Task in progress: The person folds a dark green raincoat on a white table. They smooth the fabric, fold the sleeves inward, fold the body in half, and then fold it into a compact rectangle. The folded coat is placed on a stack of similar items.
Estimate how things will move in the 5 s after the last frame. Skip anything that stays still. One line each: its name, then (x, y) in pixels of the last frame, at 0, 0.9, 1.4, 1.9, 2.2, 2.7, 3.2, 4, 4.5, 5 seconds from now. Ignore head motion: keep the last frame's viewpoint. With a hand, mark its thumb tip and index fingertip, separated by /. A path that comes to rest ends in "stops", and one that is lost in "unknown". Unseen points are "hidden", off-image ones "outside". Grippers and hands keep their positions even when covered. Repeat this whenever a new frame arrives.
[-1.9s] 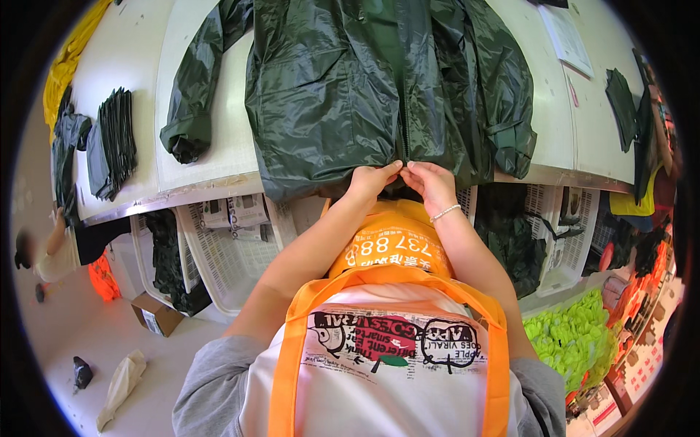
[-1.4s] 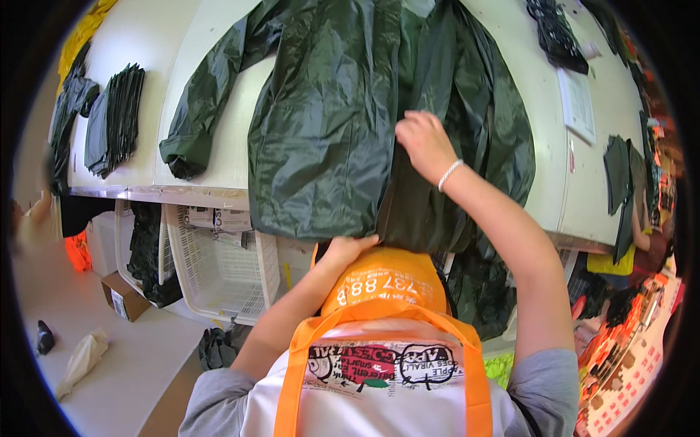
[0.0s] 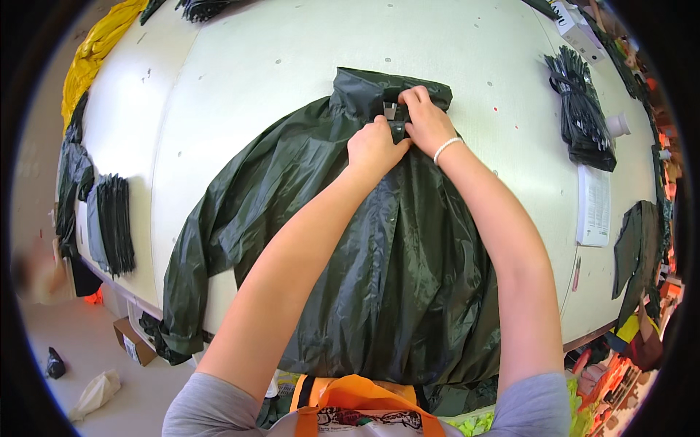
dark green raincoat: (377, 235) (373, 228) (374, 226) (367, 232) (372, 233) (372, 236) (370, 234) (373, 238) (371, 248) (374, 251)
left hand: (406, 143)/(383, 140) (393, 135)/(382, 137) (386, 140)/(386, 140) (396, 185)/(382, 185) (391, 214)/(376, 220) (389, 225)/(374, 216) (384, 220)/(376, 223) (368, 225)/(373, 226) (376, 293)/(367, 295) (381, 290)/(376, 289)
right hand: (412, 121)/(406, 103) (402, 132)/(403, 130) (391, 135)/(399, 132) (394, 130)/(400, 128) (398, 201)/(409, 188) (405, 221)/(403, 216) (399, 216)/(401, 212) (386, 217)/(395, 212) (392, 300)/(400, 288) (391, 289)/(392, 285)

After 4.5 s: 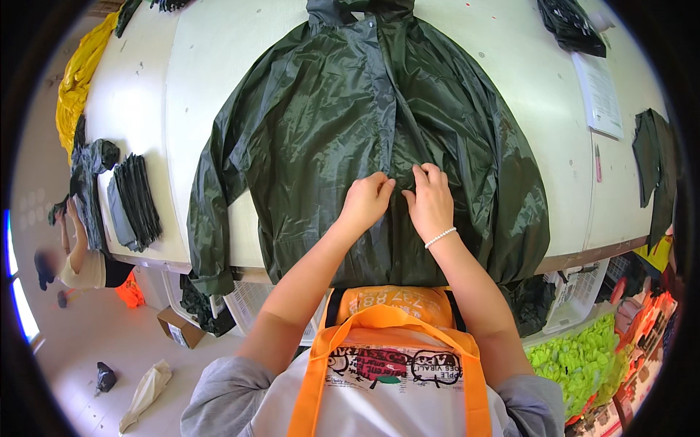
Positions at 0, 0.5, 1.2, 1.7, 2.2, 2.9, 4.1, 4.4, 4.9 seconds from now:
dark green raincoat: (377, 137) (381, 140) (379, 143) (383, 152) (394, 151) (393, 152) (389, 137) (393, 128) (397, 122)
left hand: (391, 182)/(383, 187) (395, 177)/(391, 179) (383, 187)/(392, 185) (258, 167)/(246, 178) (231, 141)/(226, 139) (255, 238)/(253, 240) (332, 150)/(315, 137) (402, 177)/(393, 179) (402, 176)/(396, 175)
right hand: (409, 186)/(414, 171) (407, 179)/(407, 175) (393, 181)/(401, 175) (507, 172)/(530, 157) (591, 97)/(596, 98) (518, 237)/(519, 247) (441, 159)/(448, 133) (413, 176)/(413, 170) (410, 169)/(411, 167)

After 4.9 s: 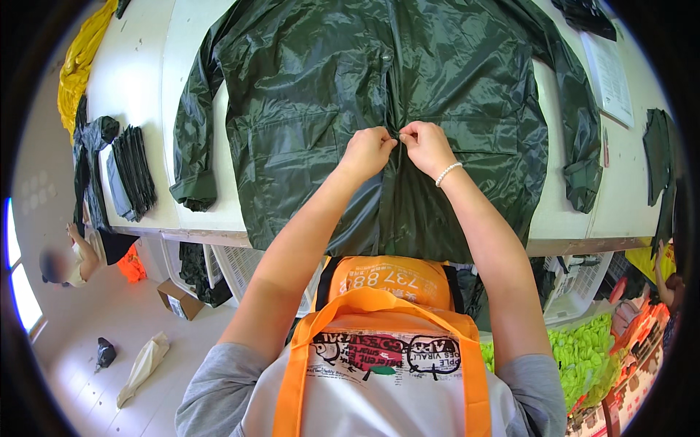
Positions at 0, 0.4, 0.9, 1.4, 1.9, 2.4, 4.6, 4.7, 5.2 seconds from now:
dark green raincoat: (388, 87) (386, 87) (385, 96) (387, 104) (387, 114) (391, 113) (428, 119) (409, 118) (393, 124)
small pink thread snips: (606, 149) (606, 149) (606, 149) (606, 149) (606, 149) (606, 149) (606, 149) (606, 149) (598, 100)
left hand: (392, 142)/(386, 142) (379, 143)/(385, 145) (362, 153)/(368, 144) (353, 217)/(334, 190) (374, 211)/(358, 203) (393, 220)/(386, 219) (384, 251)/(379, 245) (381, 245)/(378, 242) (383, 250)/(364, 217)
right hand: (402, 136)/(403, 134) (388, 144)/(403, 140) (392, 133)/(400, 132) (394, 135)/(398, 129) (398, 191)/(409, 181) (405, 219)/(405, 211) (610, 150)/(616, 149) (610, 155)/(616, 156) (596, 105)/(592, 102)

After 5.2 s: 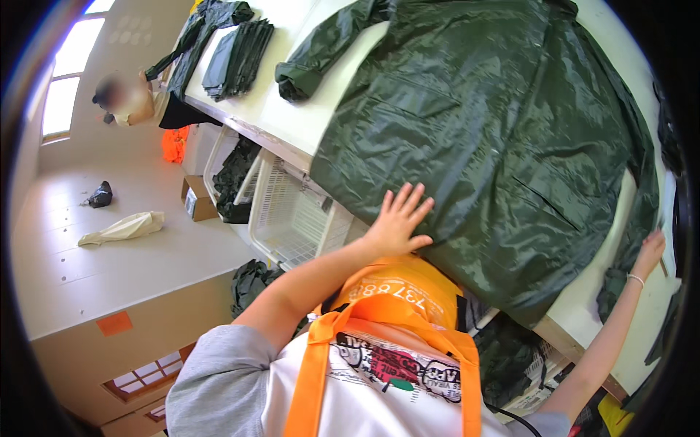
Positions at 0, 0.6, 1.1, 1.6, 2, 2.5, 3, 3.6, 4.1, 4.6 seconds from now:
dark green raincoat: (498, 137) (481, 99) (493, 107) (496, 105) (496, 117) (496, 123) (465, 106) (433, 87) (414, 75) (422, 74)
small pink thread snips: (660, 229) (595, 148) (476, 75) (479, 77) (477, 76) (473, 112) (410, 98) (333, 92) (310, 88) (310, 102)
left hand: (428, 239)/(430, 199) (379, 117)/(383, 83) (395, 83)/(392, 85) (409, 89)/(406, 75) (456, 125)/(456, 118) (450, 110)/(450, 109) (272, 89)/(256, 96) (329, 130)/(327, 124) (316, 98)/(330, 82) (326, 101)/(336, 87)
right hand: (656, 233)/(654, 231) (459, 116)/(465, 112) (472, 94)/(481, 104) (473, 94)/(482, 104) (465, 93)/(473, 103) (471, 123)/(485, 124) (450, 116)/(453, 117) (343, 102)/(359, 104) (334, 105)/(340, 102) (330, 115)/(334, 104)

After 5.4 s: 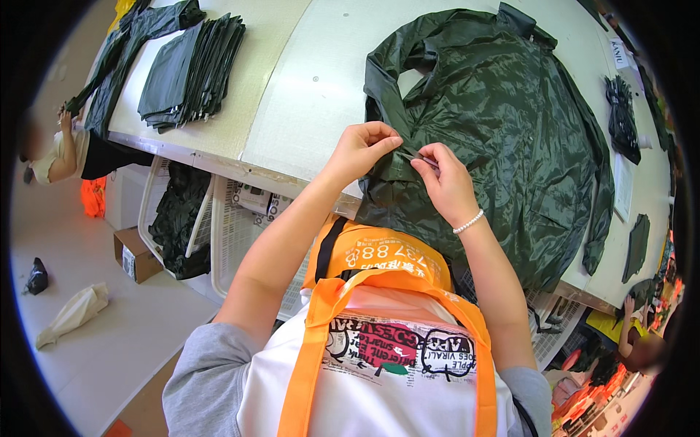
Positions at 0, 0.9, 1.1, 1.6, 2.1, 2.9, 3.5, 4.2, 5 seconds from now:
small pink thread snips: (423, 160) (437, 150) (436, 147) (445, 149) (436, 155) (444, 158) (430, 150) (442, 153) (416, 179)
left hand: (397, 141)/(396, 142) (345, 196)/(335, 189) (339, 214)/(335, 200) (405, 163)/(406, 135) (404, 160)/(409, 146) (406, 148)/(411, 130) (409, 153)/(414, 129) (403, 151)/(406, 101) (350, 88)/(346, 88)
right hand: (414, 163)/(425, 159) (417, 156)/(417, 151) (417, 156)/(416, 151) (424, 152)/(426, 144) (417, 151)/(422, 151) (429, 157)/(434, 152) (420, 156)/(428, 147) (414, 168)/(421, 148) (382, 189)/(390, 167)

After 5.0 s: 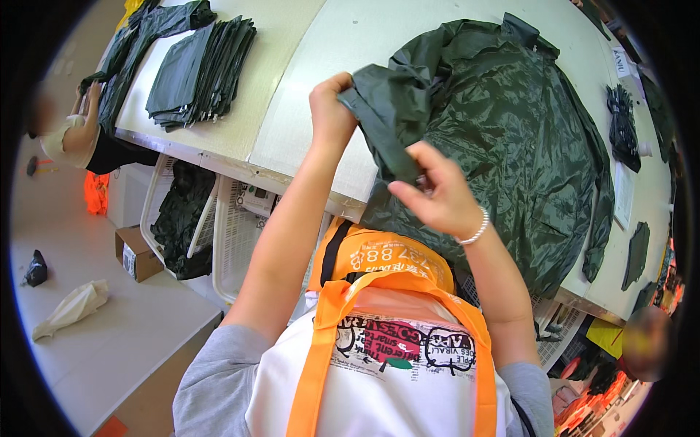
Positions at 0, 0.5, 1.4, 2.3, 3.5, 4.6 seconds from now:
dark green raincoat: (506, 147) (502, 153) (497, 159) (487, 158) stops
small pink thread snips: (423, 182) (507, 158) (472, 176) (422, 192) (435, 193) (458, 173)
left hand: (361, 94)/(357, 93) (357, 118)/(339, 134) (366, 138)/(345, 131) (383, 183)/(380, 176) (385, 184)/(376, 181) (390, 184)/(381, 178)
right hand: (390, 191)/(399, 170) (483, 148)/(497, 160) (440, 162)/(453, 170) (415, 197)/(425, 184) (419, 190)/(417, 181) (433, 165)/(437, 167)

